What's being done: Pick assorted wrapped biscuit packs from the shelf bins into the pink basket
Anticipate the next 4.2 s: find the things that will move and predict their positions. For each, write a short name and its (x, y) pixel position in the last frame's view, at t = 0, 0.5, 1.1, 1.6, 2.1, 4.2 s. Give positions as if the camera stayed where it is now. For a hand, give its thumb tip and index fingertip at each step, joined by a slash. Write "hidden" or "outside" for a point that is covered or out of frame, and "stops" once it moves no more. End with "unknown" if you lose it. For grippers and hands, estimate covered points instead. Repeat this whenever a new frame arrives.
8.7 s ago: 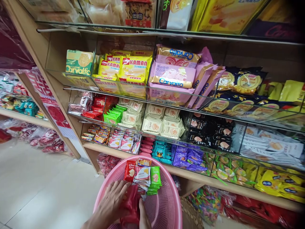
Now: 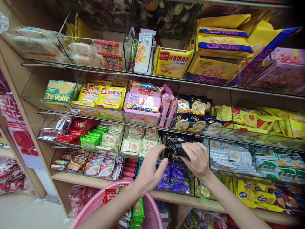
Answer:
bunch of black biscuit packs: (178, 147) (155, 191) (130, 209) (128, 209) (124, 213) hidden
left hand: (165, 161)/(166, 147) (150, 186)/(151, 178) (128, 201)/(129, 195) (122, 200)/(124, 191) (115, 197)/(122, 191) unknown
right hand: (180, 154)/(181, 145) (158, 186)/(161, 175) (129, 221)/(126, 193) (135, 213)/(131, 180) outside/(117, 193) (174, 143)/(170, 132)

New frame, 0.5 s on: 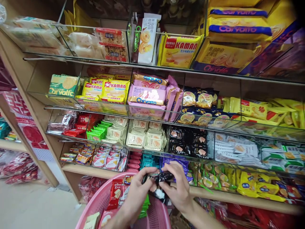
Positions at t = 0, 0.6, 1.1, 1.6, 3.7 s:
bunch of black biscuit packs: (160, 181) (135, 197) (135, 197) (131, 201) hidden
left hand: (155, 176)/(155, 169) (134, 190)/(135, 185) (128, 189)/(130, 181) (121, 187)/(127, 182) unknown
right hand: (163, 177)/(166, 166) (136, 208)/(132, 183) (141, 201)/(136, 171) (132, 217)/(124, 183) (177, 136)/(174, 126)

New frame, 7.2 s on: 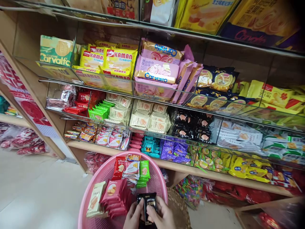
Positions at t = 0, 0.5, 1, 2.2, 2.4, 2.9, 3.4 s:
bunch of black biscuit packs: (146, 208) (143, 209) (142, 205) (141, 195) (141, 196) (142, 193) (143, 193)
few black biscuit packs: (151, 205) (145, 207) (144, 204) hidden hidden hidden hidden
left hand: (144, 202)/(143, 201) (140, 196)/(145, 195) (140, 202)/(145, 203) (143, 202)/(146, 201) stops
right hand: (149, 206)/(147, 198) (143, 202)/(142, 197) (141, 208)/(137, 192) (153, 216)/(147, 218) (149, 215)/(145, 218) (148, 209)/(144, 210) (149, 207)/(144, 209)

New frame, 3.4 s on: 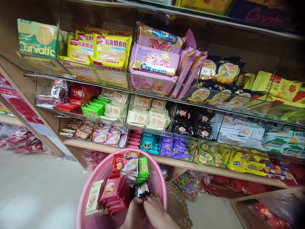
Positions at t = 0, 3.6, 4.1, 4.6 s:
few black biscuit packs: hidden hidden (210, 120) (199, 148)
right hand: (149, 204)/(143, 205) (211, 116)/(208, 107) (213, 118)/(212, 113) (193, 150)/(195, 138)

